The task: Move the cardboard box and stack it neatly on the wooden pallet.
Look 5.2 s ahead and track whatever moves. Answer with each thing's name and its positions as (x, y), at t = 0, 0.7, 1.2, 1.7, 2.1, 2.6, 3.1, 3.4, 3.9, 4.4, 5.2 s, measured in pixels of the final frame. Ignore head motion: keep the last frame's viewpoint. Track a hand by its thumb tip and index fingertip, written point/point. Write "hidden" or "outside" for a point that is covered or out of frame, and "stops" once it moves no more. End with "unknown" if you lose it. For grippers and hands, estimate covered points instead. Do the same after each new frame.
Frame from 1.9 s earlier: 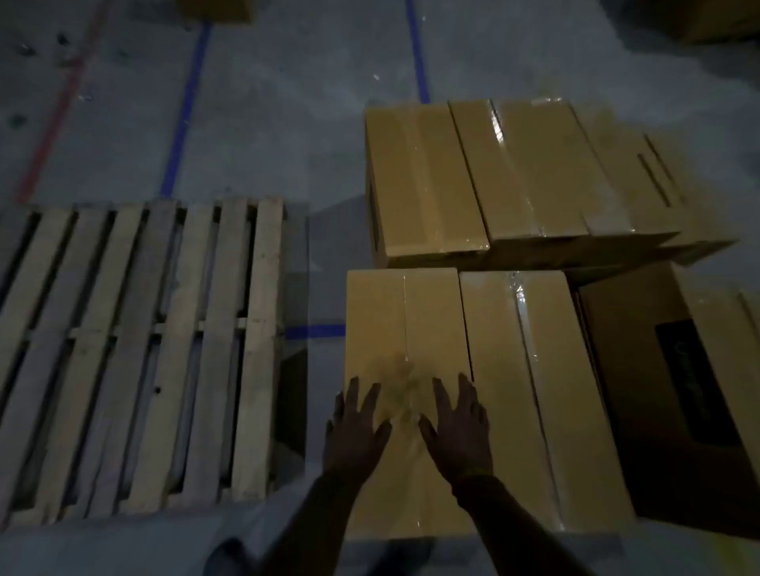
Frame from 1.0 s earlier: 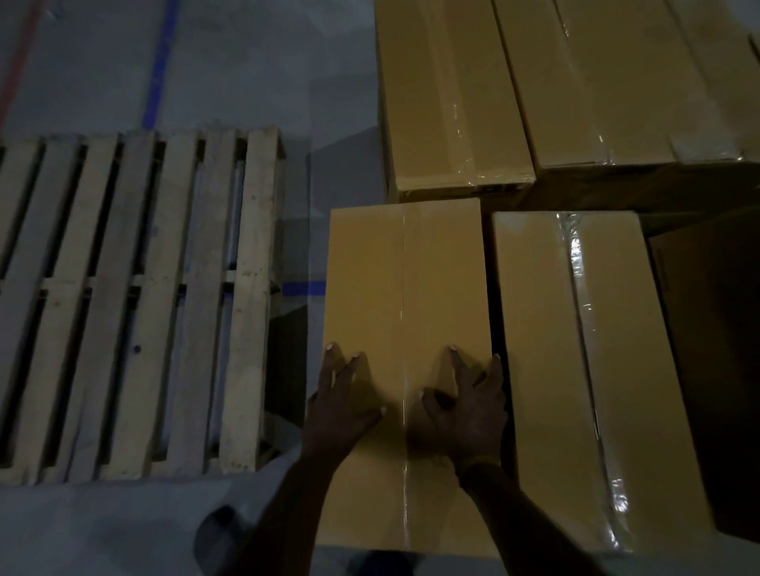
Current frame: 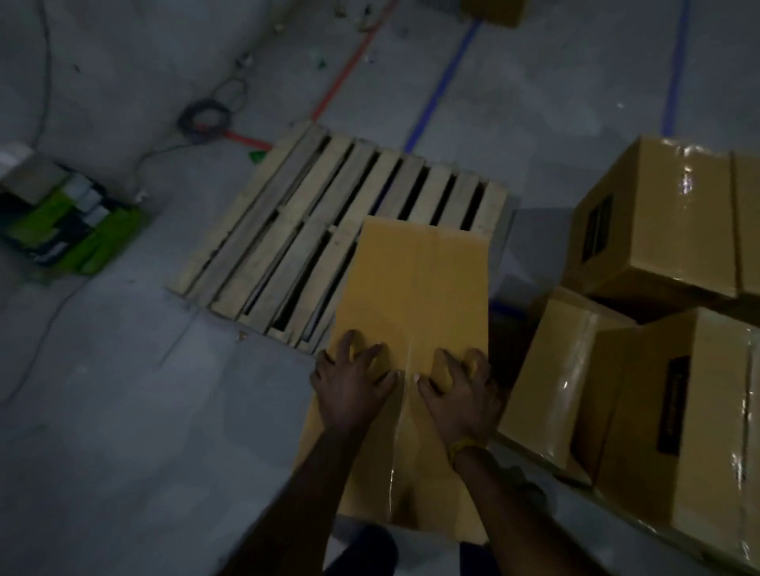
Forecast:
taped cardboard box: (407, 368) (288, 287) (238, 242) (213, 225) (224, 234) (227, 232) (219, 226) stops
left hand: (396, 374)/(376, 347) (258, 270)/(248, 257) (192, 206)/(195, 202) (168, 201)/(171, 193) (182, 212)/(185, 205) (185, 224)/(187, 207) (186, 221)/(191, 197) (186, 233)/(189, 200) (193, 299)/(210, 247) (348, 426)/(368, 354) outside
right hand: (418, 378)/(443, 352) (279, 278)/(304, 262) (216, 224)/(244, 212) (179, 207)/(206, 204) (192, 219)/(216, 213) (198, 228)/(219, 217) (200, 221)/(227, 206) (219, 245)/(249, 219) (212, 333)/(258, 298) (394, 514)/(469, 486) outside

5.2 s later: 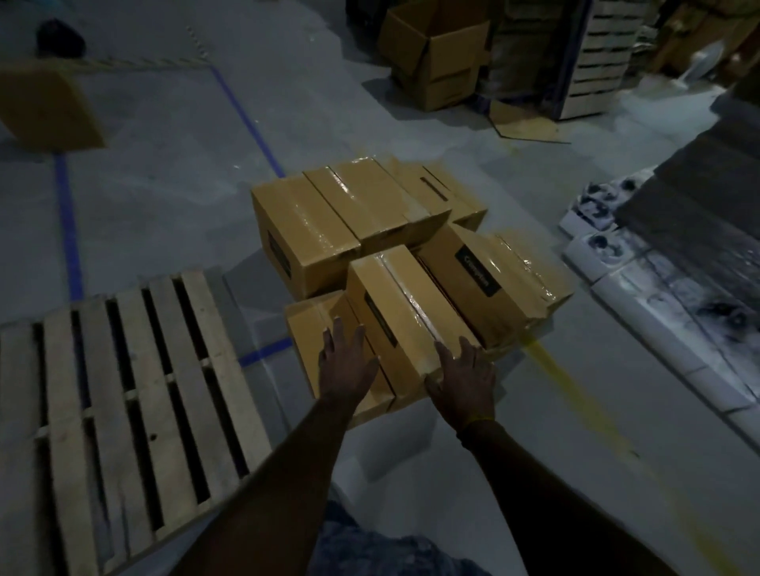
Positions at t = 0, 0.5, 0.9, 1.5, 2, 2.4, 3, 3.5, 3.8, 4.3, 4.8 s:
taped cardboard box: (406, 315) (406, 315) (406, 315) (406, 315) (403, 324) (386, 334) (311, 417) (200, 488) (103, 524) outside outside
left hand: (378, 356)/(359, 325) (395, 297)/(378, 275) (413, 287)/(388, 276) (422, 310)/(403, 302) (426, 313)/(405, 308) (425, 330)/(401, 328) (390, 463)/(342, 463) (247, 557)/(179, 569) outside outside outside
right hand: (428, 377)/(443, 342) (439, 299)/(450, 275) (443, 280)/(445, 260) (434, 309)/(432, 294) (432, 312)/(430, 298) (431, 322)/(425, 307) (396, 439)/(380, 398) (258, 521)/(247, 469) (124, 556)/(131, 494) outside outside

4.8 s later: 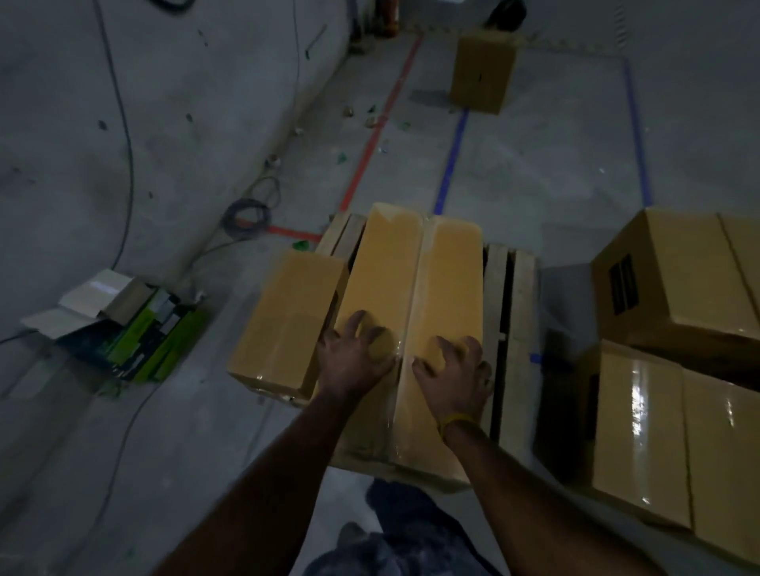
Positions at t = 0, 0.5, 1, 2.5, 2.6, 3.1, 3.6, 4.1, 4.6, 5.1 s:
taped cardboard box: (410, 338) (391, 322) (368, 334) stops
left hand: (396, 361)/(381, 329) (380, 319)/(370, 303) (353, 332)/(348, 324) (351, 364)/(352, 327) (356, 376)/(357, 336) (504, 488)/(507, 430) outside outside outside outside
right hand: (414, 362)/(440, 341) (392, 326)/(412, 316) (364, 341)/(382, 331) (373, 380)/(399, 348) (379, 394)/(409, 361) (545, 538)/(603, 507) outside outside outside outside

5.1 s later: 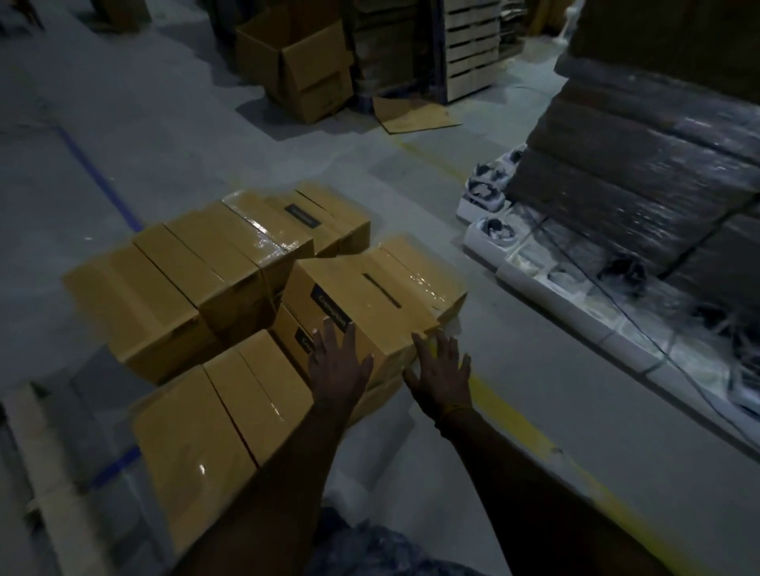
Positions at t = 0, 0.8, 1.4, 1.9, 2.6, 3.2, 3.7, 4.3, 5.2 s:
taped cardboard box: (350, 315) (350, 315) (350, 315) (346, 326) (340, 332) (326, 322) (304, 385) (181, 501) outside
left hand: (371, 354)/(349, 323) (377, 273)/(355, 260) (378, 283)/(358, 278) (356, 312)/(334, 305) (336, 307)/(313, 308) (340, 306)/(303, 303) (335, 392)/(285, 394) outside outside
right hand: (405, 364)/(419, 331) (399, 271)/(403, 253) (381, 288)/(377, 277) (365, 308)/(361, 294) (345, 305)/(344, 293) (358, 305)/(348, 282) (359, 385)/(342, 350) outside/(168, 525) outside

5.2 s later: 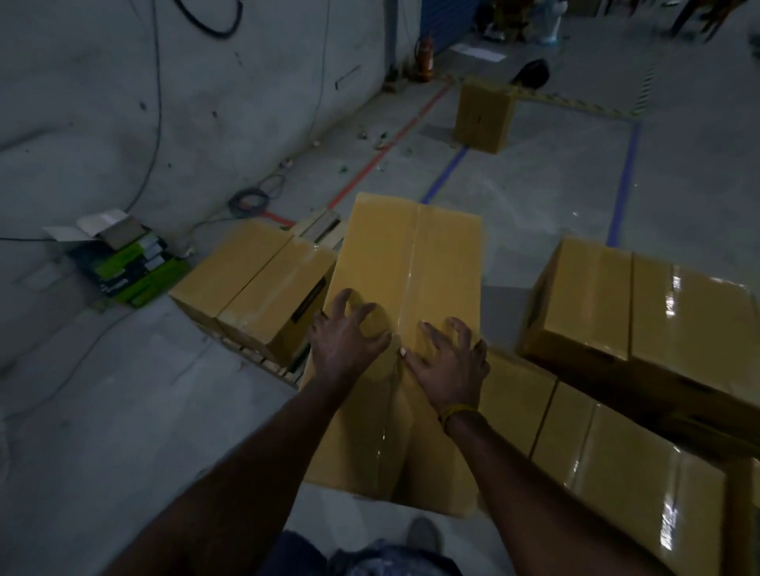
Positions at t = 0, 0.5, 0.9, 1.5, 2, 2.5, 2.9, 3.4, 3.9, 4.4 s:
taped cardboard box: (401, 347) (359, 321) (354, 333) (350, 353) (334, 349) (310, 329) stops
taped cardboard box: (513, 398) (513, 398) (513, 398) (513, 398) (513, 398) (513, 398) (513, 398) (513, 398) (493, 419) (492, 425)
left hand: (392, 337)/(372, 304) (319, 269)/(314, 252) (318, 276)/(317, 267) (322, 310)/(323, 297) (329, 317)/(330, 300) (378, 338)/(375, 323) (411, 369)/(410, 351) (481, 413)/(477, 397) (480, 430)/(481, 403) (489, 426)/(484, 405)
right hand: (404, 351)/(424, 327) (325, 281)/(347, 272) (321, 283)/(341, 281) (325, 319)/(343, 308) (339, 322)/(351, 312) (385, 348)/(399, 340) (437, 384)/(456, 378) (493, 429)/(510, 421) (497, 440)/(515, 430) (494, 424)/(509, 424)

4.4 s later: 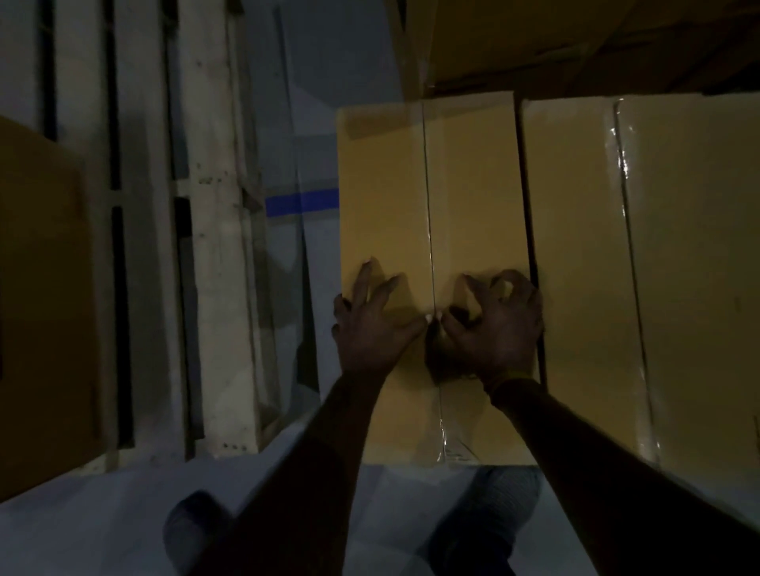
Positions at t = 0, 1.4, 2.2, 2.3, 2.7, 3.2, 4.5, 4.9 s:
taped cardboard box: (433, 279) (163, 289) (154, 304) stops
left hand: (431, 318)/(398, 272) (33, 356)/(3, 310) (437, 348)/(407, 294) (529, 347)/(489, 295) (665, 316)/(628, 269) (608, 322)/(592, 265) unknown
right hand: (442, 312)/(469, 280) (39, 362)/(70, 304) (446, 340)/(465, 287) (524, 338)/(543, 289) (675, 317)/(694, 273) (648, 317)/(674, 268) unknown

